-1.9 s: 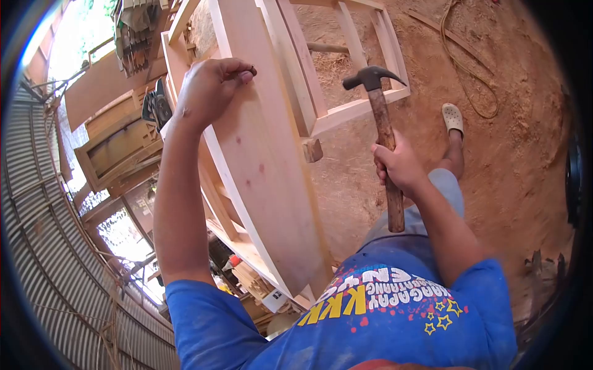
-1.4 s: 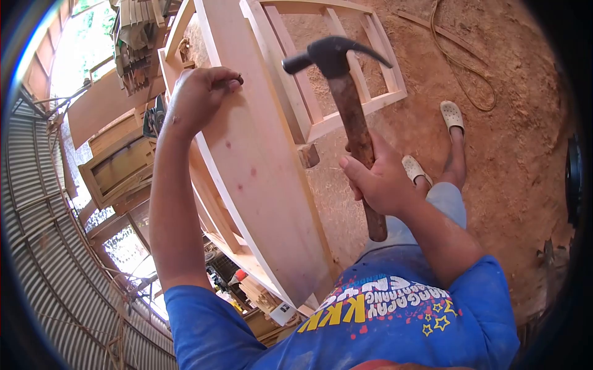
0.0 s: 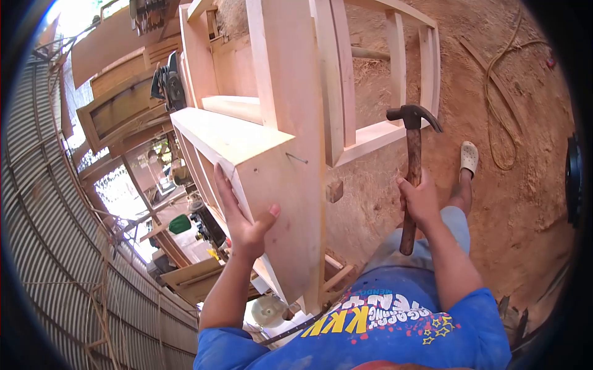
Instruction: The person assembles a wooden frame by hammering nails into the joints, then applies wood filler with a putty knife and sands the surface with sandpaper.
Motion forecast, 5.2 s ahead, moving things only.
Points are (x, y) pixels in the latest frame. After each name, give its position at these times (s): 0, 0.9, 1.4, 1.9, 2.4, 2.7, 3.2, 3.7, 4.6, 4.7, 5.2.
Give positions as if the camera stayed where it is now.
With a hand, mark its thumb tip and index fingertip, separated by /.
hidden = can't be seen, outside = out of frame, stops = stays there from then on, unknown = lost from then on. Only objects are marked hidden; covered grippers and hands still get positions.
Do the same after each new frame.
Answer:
claw hammer with wooden handle: (414, 166) (399, 221) (349, 221) (432, 280) (368, 225) (406, 279) (341, 193) (420, 286) (338, 190) (339, 191) (491, 190)
left hand: (277, 210)/(218, 165) (272, 211)/(221, 164) (273, 215)/(226, 166) (273, 213)/(225, 166) (273, 212)/(226, 166) (269, 208)/(219, 166) (271, 211)/(223, 166) (269, 208)/(222, 165) (268, 210)/(221, 166) (270, 207)/(220, 166) (259, 214)/(223, 181)
right hand: (399, 179)/(406, 178) (358, 231)/(359, 237) (350, 228)/(351, 237) (382, 264)/(379, 271) (348, 231)/(349, 238) (357, 257)/(356, 262) (330, 206)/(332, 209) (369, 260)/(378, 261) (324, 211)/(330, 207) (327, 211)/(334, 208) (486, 197)/(489, 196)

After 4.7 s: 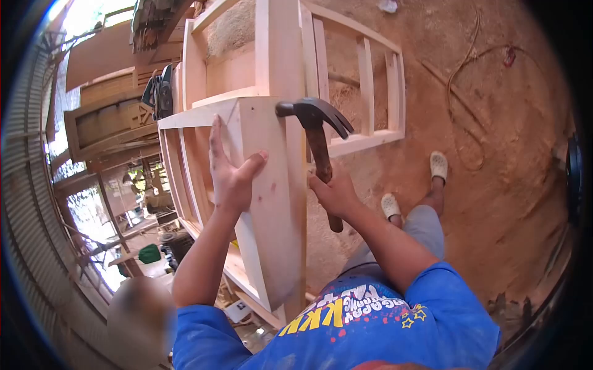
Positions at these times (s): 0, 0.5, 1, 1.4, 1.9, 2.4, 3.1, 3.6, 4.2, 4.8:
claw hammer with wooden handle: (322, 157) (463, 160) (490, 141) (412, 78) (407, 76) (401, 73) (166, 75) (249, 214) (244, 230) (210, 203)
dark flat putty knife blade: hidden hidden hidden (217, 253) (217, 253) (217, 253) (217, 253) (217, 253) (221, 242) (176, 251)
left hand: (260, 154)/(218, 119) (250, 158)/(222, 123) (242, 145)/(243, 140) (247, 153)/(246, 146) (267, 274)/(247, 265) (249, 272)/(244, 270) (216, 281)/(222, 281) (228, 293)/(229, 290) (220, 242)/(209, 239) (185, 250)/(157, 246)
right hand: (311, 177)/(317, 176) (459, 168)/(461, 167) (484, 176)/(488, 179) (420, 101)/(428, 101) (408, 101)/(414, 97) (406, 95)/(412, 92) (162, 140)/(170, 121) (234, 236)/(229, 231) (228, 242)/(224, 239) (179, 249)/(181, 234)

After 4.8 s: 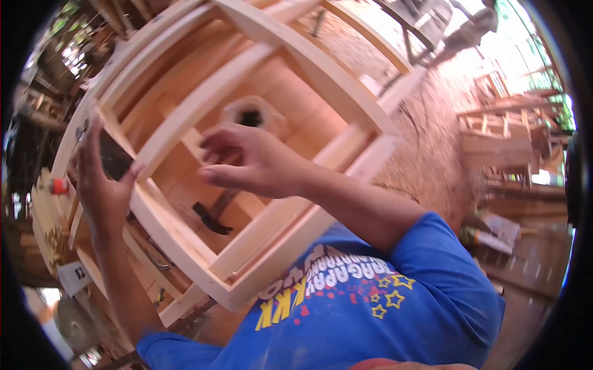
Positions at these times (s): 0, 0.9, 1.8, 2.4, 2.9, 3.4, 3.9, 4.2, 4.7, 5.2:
dark flat putty knife blade: (113, 157) (419, 134) (422, 144) (399, 155) (394, 154) (389, 158) (397, 157) (387, 155) (388, 164) (385, 154)
left hand: (130, 167)/(98, 121) (367, 193)/(358, 162) (363, 192)/(356, 164) (371, 178)/(368, 141) (368, 181)/(366, 143) stops
right hand: (206, 176)/(206, 149) (435, 132)/(423, 131) (425, 151)/(421, 140) (402, 165)/(413, 148) (393, 167)/(408, 149) (393, 164)/(401, 150) (399, 170)/(414, 153) (389, 168)/(406, 150) (393, 175)/(405, 156) (388, 166)/(402, 149)

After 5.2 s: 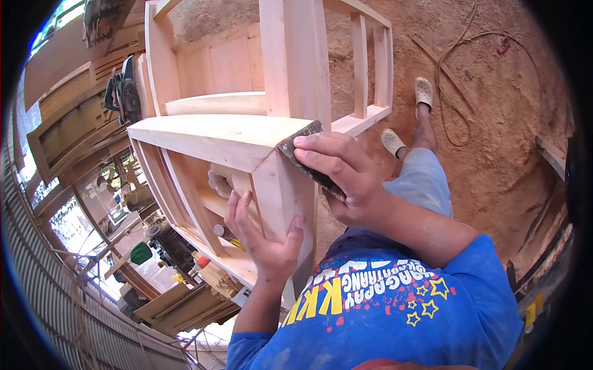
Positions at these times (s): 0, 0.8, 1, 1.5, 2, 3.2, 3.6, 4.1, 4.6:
dark flat putty knife blade: (306, 155) (334, 153) (332, 136) (326, 145) (322, 144) (232, 59) (357, 148) (328, 160) (341, 125)
right hand: (313, 184)/(298, 156) (352, 161)/(326, 141) (349, 151)/(329, 131) (343, 162)/(322, 144) (336, 163)/(317, 147) (249, 68)/(245, 70) (358, 145)/(346, 122) (320, 162)/(312, 133) (345, 132)/(325, 102)

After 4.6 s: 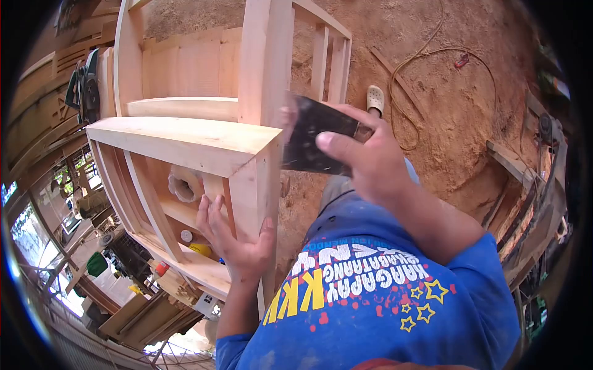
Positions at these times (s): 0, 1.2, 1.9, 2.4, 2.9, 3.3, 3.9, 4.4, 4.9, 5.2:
dark flat putty knife blade: (317, 137) (308, 84) (299, 156) (221, 170) (170, 180) (218, 177) (209, 192) (209, 199) (200, 209) (187, 284)
left hand: (265, 221)/(218, 197) (265, 222)/(217, 196) (265, 220)/(217, 195) (257, 226)/(211, 204) (255, 224)/(199, 212) (272, 224)/(207, 221) (270, 219)/(210, 223) (272, 214)/(213, 219) (265, 217)/(211, 223) (269, 220)/(213, 226)
right hand: (322, 143)/(303, 115) (313, 87)/(296, 76) (299, 155)/(287, 129) (247, 186)/(184, 135) (155, 201)/(182, 164) (219, 148)/(227, 184) (203, 159)/(225, 176) (201, 175)/(229, 181) (197, 182)/(229, 188) (172, 271)/(198, 292)

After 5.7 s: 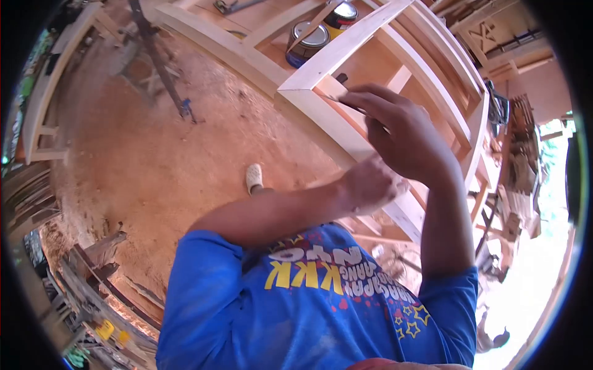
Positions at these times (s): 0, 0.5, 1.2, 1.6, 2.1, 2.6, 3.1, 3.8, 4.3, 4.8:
dark flat putty knife blade: (352, 105) (298, 103) (294, 91) (262, 68) (260, 90) (285, 28) (468, 273) (464, 273) (447, 269) (446, 259)
left hand: (393, 192)/(403, 183) (387, 182)/(395, 182) (388, 182)/(397, 176) (377, 188)/(384, 173) (373, 187)/(380, 174) (373, 186)/(381, 174) (381, 186)/(403, 174) (413, 172)/(416, 158) (418, 220)/(445, 205) (413, 222)/(443, 200)
right hand: (372, 121)/(344, 101) (317, 110)/(290, 91) (305, 92)/(286, 87) (267, 61)/(259, 70) (261, 80)/(267, 89) (293, 22)/(283, 22) (470, 281)/(479, 270) (464, 278)/(470, 272) (444, 273)/(445, 279) (442, 266)/(454, 253)

